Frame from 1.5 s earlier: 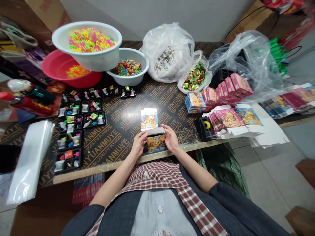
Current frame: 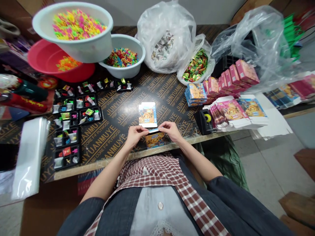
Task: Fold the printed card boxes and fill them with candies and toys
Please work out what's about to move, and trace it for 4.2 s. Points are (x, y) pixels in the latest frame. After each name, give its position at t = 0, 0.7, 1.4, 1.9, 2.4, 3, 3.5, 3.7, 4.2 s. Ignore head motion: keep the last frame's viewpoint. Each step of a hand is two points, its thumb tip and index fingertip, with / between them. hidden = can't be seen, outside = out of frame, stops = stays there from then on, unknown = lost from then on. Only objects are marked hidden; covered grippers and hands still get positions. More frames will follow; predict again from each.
blue printed card box: (155, 138) (158, 129) (172, 127) (172, 127) (173, 128) (173, 122) (166, 110) (190, 87) (194, 87)
left hand: (150, 132)/(147, 131) (154, 130)/(158, 126) (163, 128)/(173, 125) (166, 127)/(173, 124) (166, 129)/(174, 125) (169, 138)/(171, 129) (156, 122)/(149, 113) (147, 120)/(143, 113) (148, 119)/(142, 109)
right hand: (156, 129)/(159, 128) (180, 127)/(181, 121) (216, 128)/(216, 129) (216, 131)/(214, 134) (177, 128)/(171, 130) (177, 130)/(174, 131) (163, 121)/(167, 101) (185, 94)/(195, 79) (184, 92)/(189, 81)

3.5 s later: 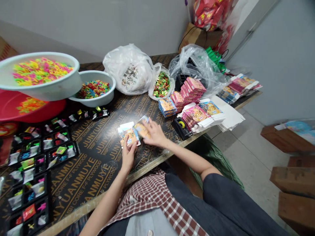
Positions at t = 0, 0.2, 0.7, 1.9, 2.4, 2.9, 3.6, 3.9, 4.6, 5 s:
blue printed card box: (143, 128) (160, 103) (163, 103) (169, 101) stops
blue printed card box: (128, 134) (128, 134) (133, 135) (130, 147) (137, 149) (139, 155) (140, 156) (140, 155) (145, 150) (145, 148)
left hand: (135, 142)/(128, 134) (129, 142)/(123, 136) (130, 140)/(122, 132) (134, 150)/(135, 145) (128, 146)/(132, 146) (129, 150)/(130, 145) (133, 153)/(133, 152) (138, 153)/(136, 154) (138, 149)/(147, 143) (139, 148)/(146, 143)
right hand: (144, 139)/(142, 119) (158, 109)/(162, 96) (156, 109)/(158, 98) (136, 147)/(131, 142) (146, 138)/(138, 140) (142, 143)/(140, 141) (141, 145)/(142, 145) (142, 151)/(140, 150) (188, 132)/(188, 133) (190, 136)/(190, 139)

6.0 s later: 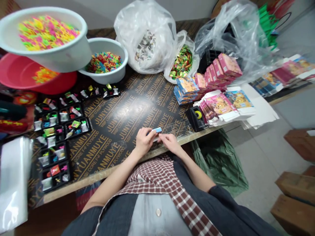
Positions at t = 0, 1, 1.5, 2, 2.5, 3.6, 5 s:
blue printed card box: (156, 134) (134, 132) (117, 137) (136, 134) (142, 138) (141, 135) (149, 142)
black tray of candies and toys: (111, 92) (109, 94) (133, 114) (149, 131) (155, 135) hidden hidden
left hand: (156, 133)/(157, 132) (142, 140)/(138, 123) (122, 143)/(120, 123) (140, 143)/(137, 122) (148, 146)/(144, 126) (150, 140)/(143, 123) (145, 135)/(144, 133)
right hand: (159, 135)/(160, 143) (106, 102)/(100, 89) (134, 121)/(126, 109) (150, 139)/(140, 123) (156, 143)/(143, 128) (151, 127)/(148, 126) (152, 131)/(152, 130)

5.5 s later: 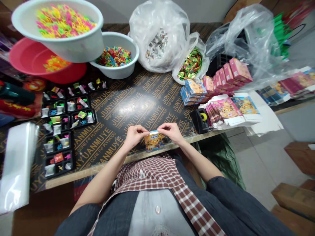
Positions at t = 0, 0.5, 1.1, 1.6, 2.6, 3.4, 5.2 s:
blue printed card box: (154, 140) (154, 139) (167, 131) (169, 129) (170, 129) (162, 128) (199, 87)
blue printed card box: (245, 106) (245, 106) (245, 106) (245, 106) (245, 106) (245, 106) (263, 90)
left hand: (150, 132)/(148, 133) (149, 137)/(150, 139) (163, 129)/(174, 128) (165, 127)/(173, 125) (163, 129)/(169, 126) (157, 127)/(148, 117) (144, 124)/(141, 116)
right hand: (156, 130)/(158, 130) (159, 134)/(157, 133) (209, 126)/(207, 126) (211, 131)/(210, 133) (176, 128)/(169, 129) (164, 132)/(167, 117) (233, 97)/(261, 82)

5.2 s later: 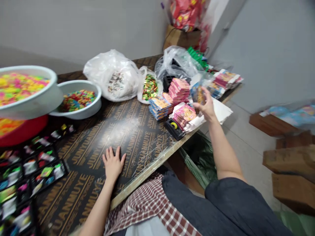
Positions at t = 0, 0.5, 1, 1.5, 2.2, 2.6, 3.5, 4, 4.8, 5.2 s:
blue printed card box: (199, 96) (123, 128) (119, 158) (137, 178) (123, 162) (122, 163) (127, 154) (126, 160) (122, 165) (124, 165)
left hand: (124, 154)/(119, 147) (109, 163)/(108, 160) (120, 161)/(124, 147) (115, 165)/(129, 154) (130, 173)/(134, 159) (127, 165)/(126, 160) (124, 162)/(124, 158) (117, 158)/(121, 157) (118, 160)/(118, 158) (122, 167)/(120, 166)
right hand: (185, 105)/(196, 90) (121, 134)/(125, 122) (123, 155)/(119, 149) (119, 164)/(129, 163) (126, 161)/(132, 160) (128, 160)/(126, 156) (132, 151)/(135, 148) (130, 157)/(131, 152) (128, 153)/(128, 152) (132, 161)/(128, 162)

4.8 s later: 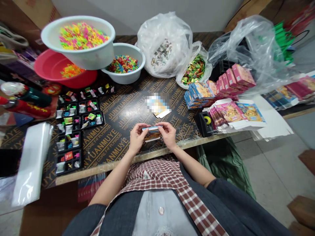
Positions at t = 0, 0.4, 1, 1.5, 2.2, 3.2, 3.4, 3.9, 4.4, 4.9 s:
blue printed card box: (153, 133) (151, 134) (165, 133) (165, 132) (167, 132) (141, 129) (141, 130) (140, 132) (123, 132) (142, 131)
black tray of candies and toys: (106, 89) (106, 89) (106, 89) (106, 89) (106, 89) (106, 89) (106, 89) (111, 94) (144, 112) (157, 128)
left hand: (149, 127)/(148, 126) (149, 135)/(147, 134) (158, 131)/(169, 128) (158, 131)/(168, 127) (162, 132)/(166, 128) (142, 136)/(143, 130) (151, 134)/(145, 121) (149, 136)/(145, 125) (128, 137)/(128, 118) (149, 139)/(139, 119)
right hand: (158, 125)/(157, 125) (158, 134)/(154, 133) (213, 130)/(212, 128) (217, 134)/(215, 136) (175, 135)/(168, 135) (128, 111)/(128, 100) (112, 101)/(107, 87) (115, 99)/(107, 86) (150, 120)/(141, 104) (161, 136)/(151, 119)

